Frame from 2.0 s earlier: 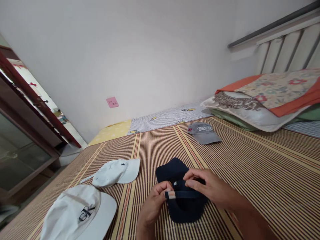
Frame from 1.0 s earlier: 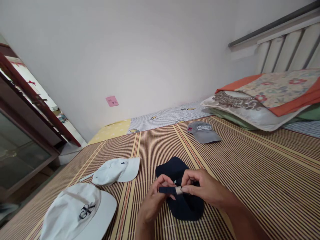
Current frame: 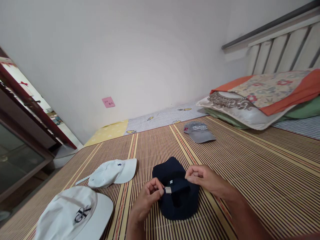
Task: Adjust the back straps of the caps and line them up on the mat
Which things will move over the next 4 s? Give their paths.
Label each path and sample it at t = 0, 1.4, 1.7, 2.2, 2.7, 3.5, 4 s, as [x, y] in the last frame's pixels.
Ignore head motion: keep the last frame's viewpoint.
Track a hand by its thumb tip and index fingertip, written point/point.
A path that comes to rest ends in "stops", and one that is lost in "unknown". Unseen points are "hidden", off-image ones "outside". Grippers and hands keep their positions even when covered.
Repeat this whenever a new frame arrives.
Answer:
left hand: [165, 190]/[160, 194] [165, 186]/[164, 189] [168, 192]/[164, 189] [167, 185]/[167, 186] [168, 190]/[166, 191] [161, 191]/[158, 191] [155, 200]/[155, 195]
right hand: [186, 178]/[188, 181] [173, 192]/[165, 191] [175, 189]/[168, 188] [175, 192]/[169, 191] [184, 185]/[186, 190] [189, 189]/[188, 188] [197, 172]/[186, 166]

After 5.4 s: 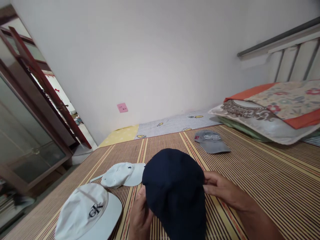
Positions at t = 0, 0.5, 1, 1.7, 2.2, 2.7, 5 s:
navy baseball cap: [176, 193] [185, 189] [180, 192] [179, 194] [181, 193] [187, 193] [188, 195]
left hand: [149, 188]/[150, 183] [154, 190]/[161, 183] [162, 192]/[165, 182] [154, 183]/[170, 176] [149, 183]/[169, 174] [156, 182]/[172, 176] [159, 185]/[174, 176]
right hand: [201, 189]/[189, 182] [204, 161]/[190, 162] [197, 165]/[176, 177] [193, 167]/[172, 178] [196, 165]/[174, 174] [194, 181]/[186, 173] [204, 166]/[188, 162]

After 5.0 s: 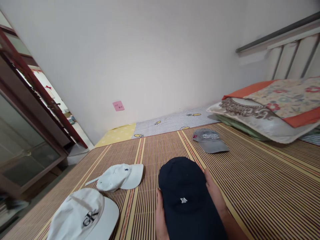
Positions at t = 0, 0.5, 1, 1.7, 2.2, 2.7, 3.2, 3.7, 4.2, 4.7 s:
navy baseball cap: [188, 200] [184, 199] [186, 201] [183, 200] [184, 200] [183, 203] [180, 203] [180, 204] [175, 201] [173, 204]
left hand: [158, 190]/[174, 180] [157, 189]/[174, 182] [156, 190]/[175, 181] [156, 188]/[178, 183] [159, 189]/[179, 184] [157, 188]/[176, 183] [155, 188]/[171, 179] [152, 188]/[173, 182] [149, 188]/[165, 180] [145, 188]/[153, 177]
right hand: [204, 169]/[188, 164] [201, 174]/[178, 174] unknown

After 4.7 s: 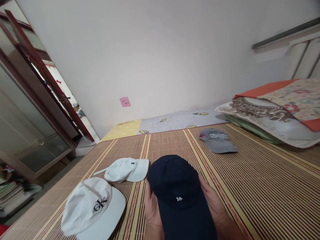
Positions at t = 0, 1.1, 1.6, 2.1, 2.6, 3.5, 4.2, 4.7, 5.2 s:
navy baseball cap: [180, 197] [184, 198] [188, 195] [189, 193] [188, 191] [161, 181] [179, 138] [185, 132] [186, 138]
left hand: [151, 181]/[160, 171] [155, 179]/[165, 171] [159, 180]/[168, 173] [168, 184]/[174, 181] [166, 185]/[171, 179] [144, 180]/[146, 171] [154, 177]/[161, 174] [159, 177]/[166, 177] [161, 178]/[168, 178]
right hand: [193, 173]/[179, 173] [195, 172]/[180, 172] [199, 170]/[180, 173] [210, 164]/[193, 161] [209, 162]/[199, 165] [187, 193]/[184, 196] [194, 155]/[198, 154] [197, 141]/[195, 141] [197, 142]/[195, 141]

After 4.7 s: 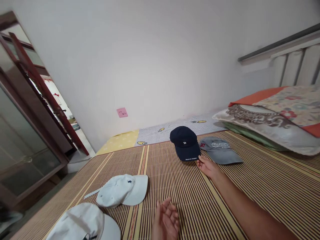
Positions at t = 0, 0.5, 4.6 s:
navy baseball cap: [185, 143] [187, 149] [199, 151]
left hand: [161, 199]/[168, 198] [162, 200]/[171, 200] [154, 212]/[154, 205]
right hand: [199, 152]/[197, 152] [199, 153]/[197, 152] outside

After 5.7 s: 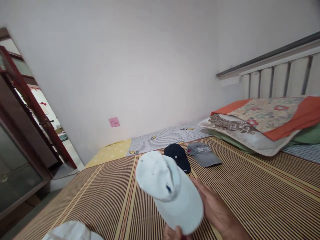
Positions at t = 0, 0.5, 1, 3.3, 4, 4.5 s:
pale blue baseball cap: [168, 191] [180, 209] [178, 220] [174, 222] [168, 221] [170, 223]
right hand: [194, 178]/[184, 179] [198, 203]/[186, 193] [190, 203]/[187, 211] [190, 215]/[183, 213] outside unknown

